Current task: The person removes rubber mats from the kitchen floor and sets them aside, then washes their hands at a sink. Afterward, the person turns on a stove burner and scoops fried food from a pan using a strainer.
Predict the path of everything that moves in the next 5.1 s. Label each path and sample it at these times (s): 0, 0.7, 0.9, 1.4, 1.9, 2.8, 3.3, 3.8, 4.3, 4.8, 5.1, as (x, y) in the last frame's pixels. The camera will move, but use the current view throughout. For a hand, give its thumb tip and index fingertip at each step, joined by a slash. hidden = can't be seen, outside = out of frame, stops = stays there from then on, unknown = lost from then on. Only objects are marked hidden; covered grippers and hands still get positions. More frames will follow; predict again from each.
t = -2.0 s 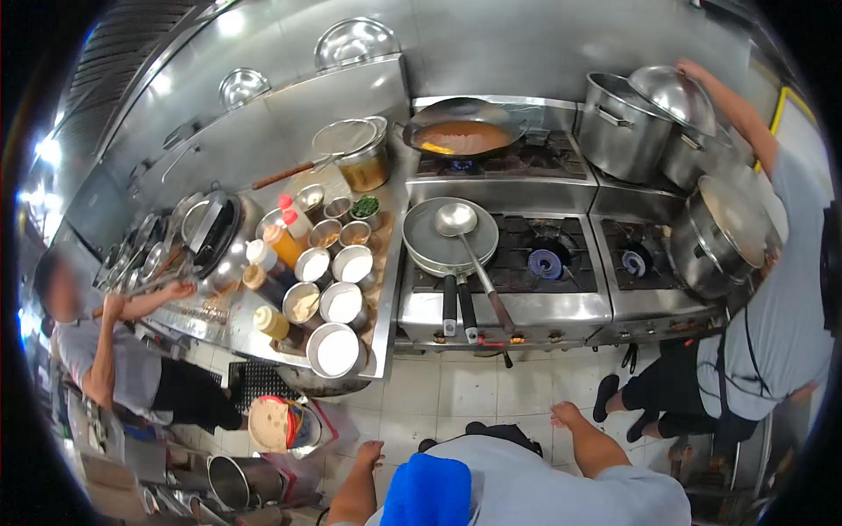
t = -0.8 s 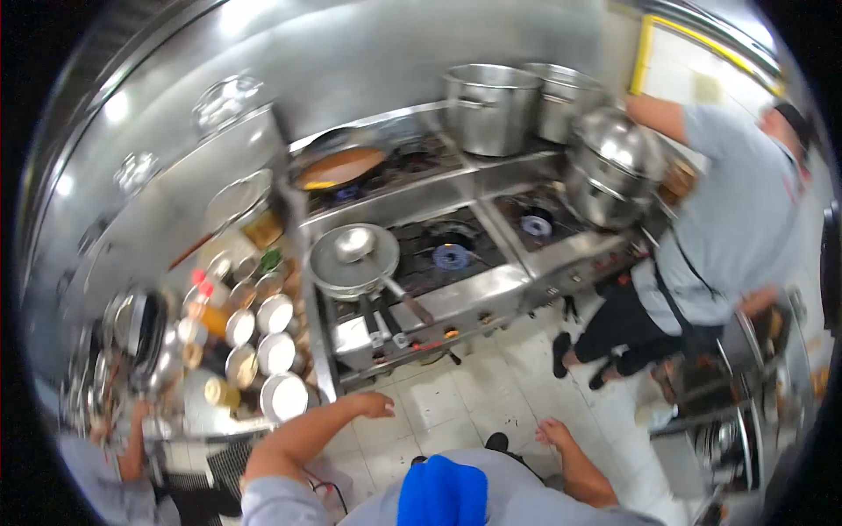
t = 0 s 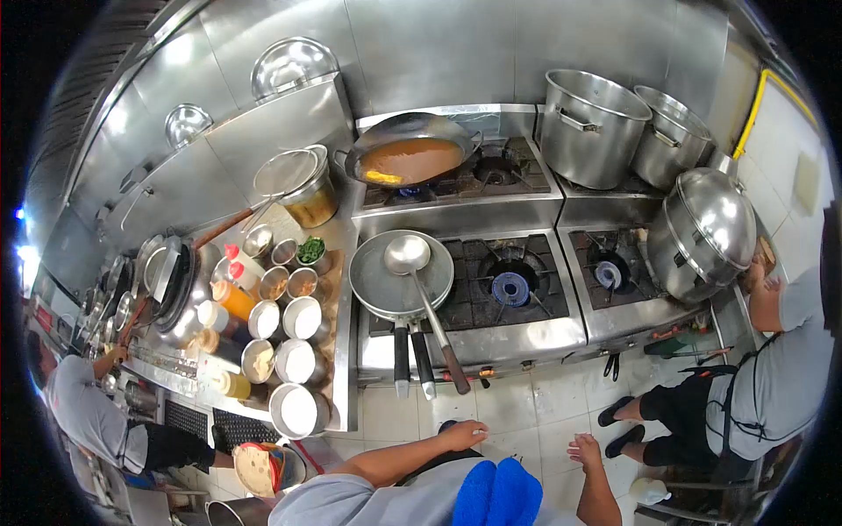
left hand: (485, 438)/(485, 432) (441, 415)/(440, 407) (439, 416)/(437, 412) (485, 431)/(481, 412) (497, 441)/(506, 431) (692, 375)/(688, 374) (779, 327)/(779, 343) (803, 344)/(797, 355) (806, 358)/(803, 365) (793, 369)/(787, 370) (787, 374)/(782, 378)
right hand: (578, 439)/(576, 439) (566, 468)/(563, 471) (564, 477)/(562, 478) outside (601, 507)/(595, 506) (733, 416)/(729, 415) (800, 341)/(795, 341) (798, 371)/(789, 370) (808, 361)/(801, 358) (773, 430)/(771, 432) (757, 442)/(757, 443)

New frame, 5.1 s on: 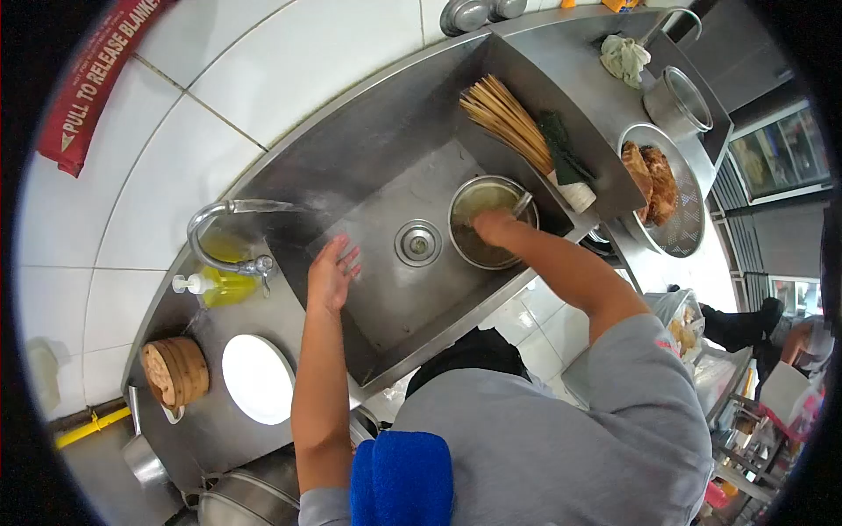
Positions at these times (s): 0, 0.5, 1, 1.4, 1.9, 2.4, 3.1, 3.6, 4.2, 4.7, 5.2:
green scouring pad: (482, 224) (479, 214) (341, 203) hidden hidden hidden (280, 194) (293, 204) hidden hidden hidden
left hand: (336, 240)/(344, 236) (358, 246)/(371, 242) (345, 214)/(368, 209) (341, 217)/(362, 213) (321, 228)/(333, 213) (291, 205)/(297, 192) (269, 190)/(273, 175) (276, 214)/(267, 201) (287, 174)/(292, 161) (272, 175)/(271, 170) (280, 187)/(288, 182)
right hand: (484, 237)/(480, 225) (479, 218)/(476, 207) (328, 234)/(324, 228) (356, 220)/(348, 218) (323, 235)/(327, 218) (284, 207)/(280, 203) (281, 194)/(273, 191) (259, 223)/(258, 205) (270, 216)/(276, 201) (273, 196)/(275, 181) (252, 230)/(252, 214)

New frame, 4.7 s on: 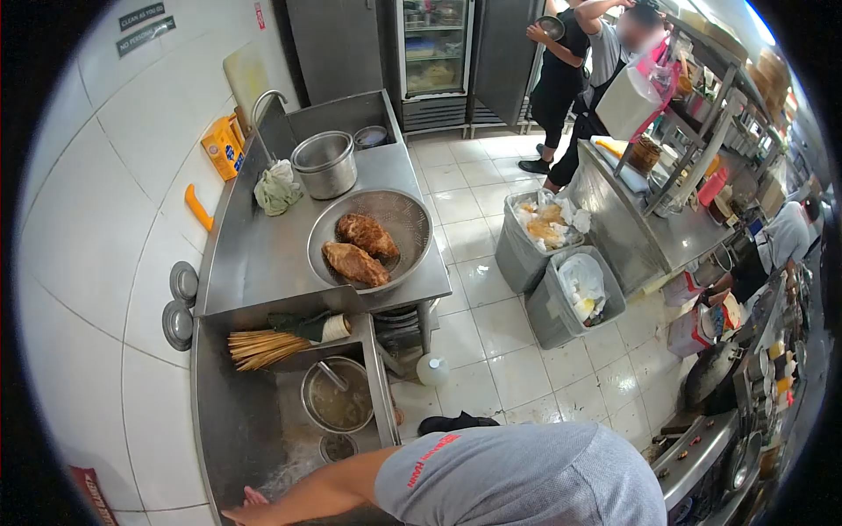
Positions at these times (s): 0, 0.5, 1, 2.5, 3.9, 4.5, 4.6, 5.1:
left hand: (229, 509)/(227, 506) (237, 511)/(238, 504) (247, 486)/(249, 484) (235, 521)/(233, 508) (537, 515)/(536, 509) (544, 470)/(545, 472) (546, 469)/(547, 472) (550, 500)/(555, 494)
right hand: (237, 520)/(229, 511) outside (269, 489)/(258, 482) (225, 514)/outside (334, 451)/(333, 451) (343, 455)/(335, 452) stops

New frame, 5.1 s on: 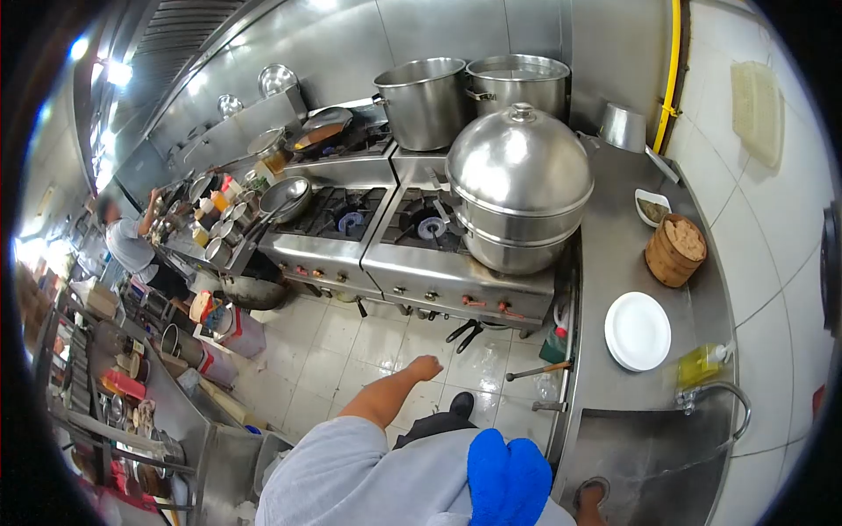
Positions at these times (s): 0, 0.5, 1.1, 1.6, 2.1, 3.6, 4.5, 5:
left hand: (441, 373)/(433, 371) (419, 363)/(414, 357) (404, 423)/(402, 419) (423, 397)/(418, 401) (407, 410)/(409, 403) (428, 397)/(427, 397) (429, 400)/(428, 399) (420, 401)/(418, 402)
right hand: (587, 484)/(590, 486) (589, 484)/(590, 486) (587, 487)/(586, 489) (589, 484)/(586, 488) (595, 484)/(592, 482) (579, 490)/(585, 490) (665, 458)/(666, 454) (690, 444)/(682, 449)

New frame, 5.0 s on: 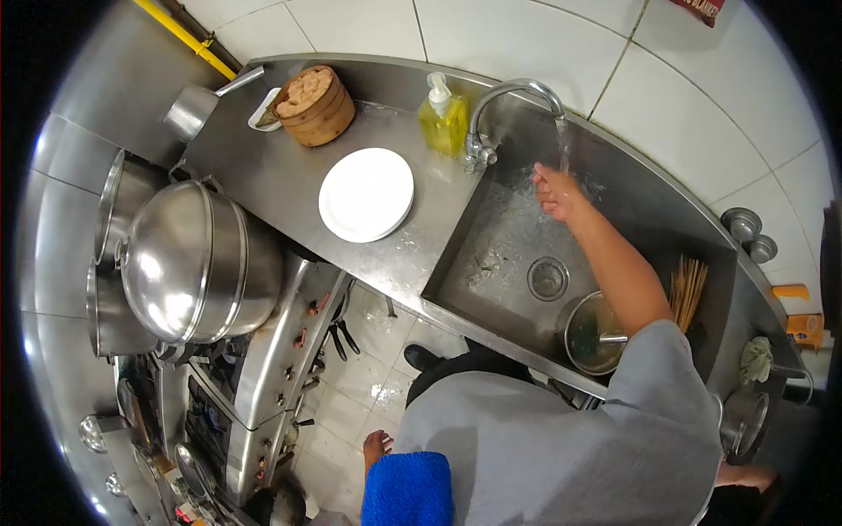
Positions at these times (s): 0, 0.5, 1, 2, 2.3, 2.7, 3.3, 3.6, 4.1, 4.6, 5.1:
left hand: (380, 431)/(383, 430) (383, 432)/(384, 430) (382, 436)/(385, 437) outside outside outside outside outside outside outside outside
right hand: (538, 167)/(539, 178) (484, 194)/(485, 200) (485, 135)/(467, 132) (309, 455)/(316, 454) (319, 455)/(326, 449) (297, 473)/(305, 469) outside unknown

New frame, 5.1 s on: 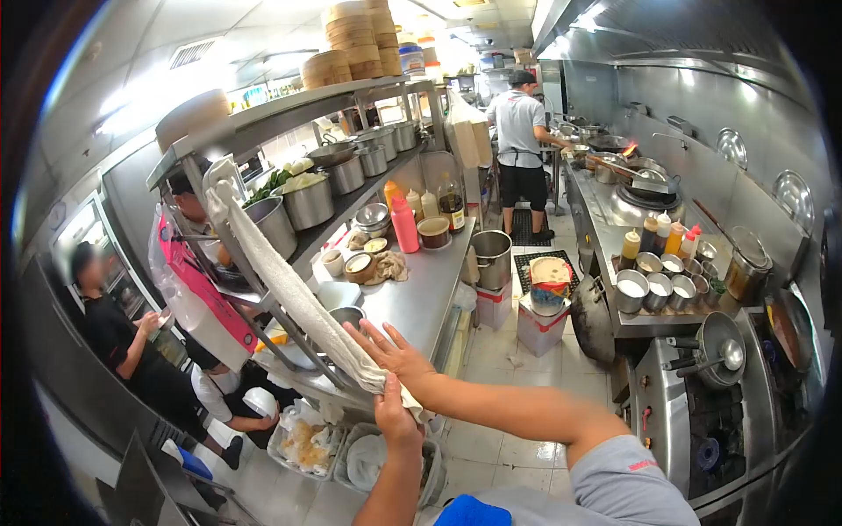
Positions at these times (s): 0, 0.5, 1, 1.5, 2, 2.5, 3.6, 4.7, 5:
long white towel: (296, 292) (325, 279) (337, 249) (324, 264) (318, 297) (306, 348) (284, 368) hidden hidden
left hand: (391, 377)/(385, 361) (409, 392)/(407, 380) (393, 447)/(391, 433) (351, 453)/(355, 450) (330, 391)/(342, 391) (349, 424)/(347, 429) outside outside outside
right hand: (378, 371)/(353, 346) (346, 371)/(331, 342) (388, 365)/(386, 358) (363, 374)/(367, 386) (379, 414)/(379, 422) (521, 441)/(526, 443) outside outside outside

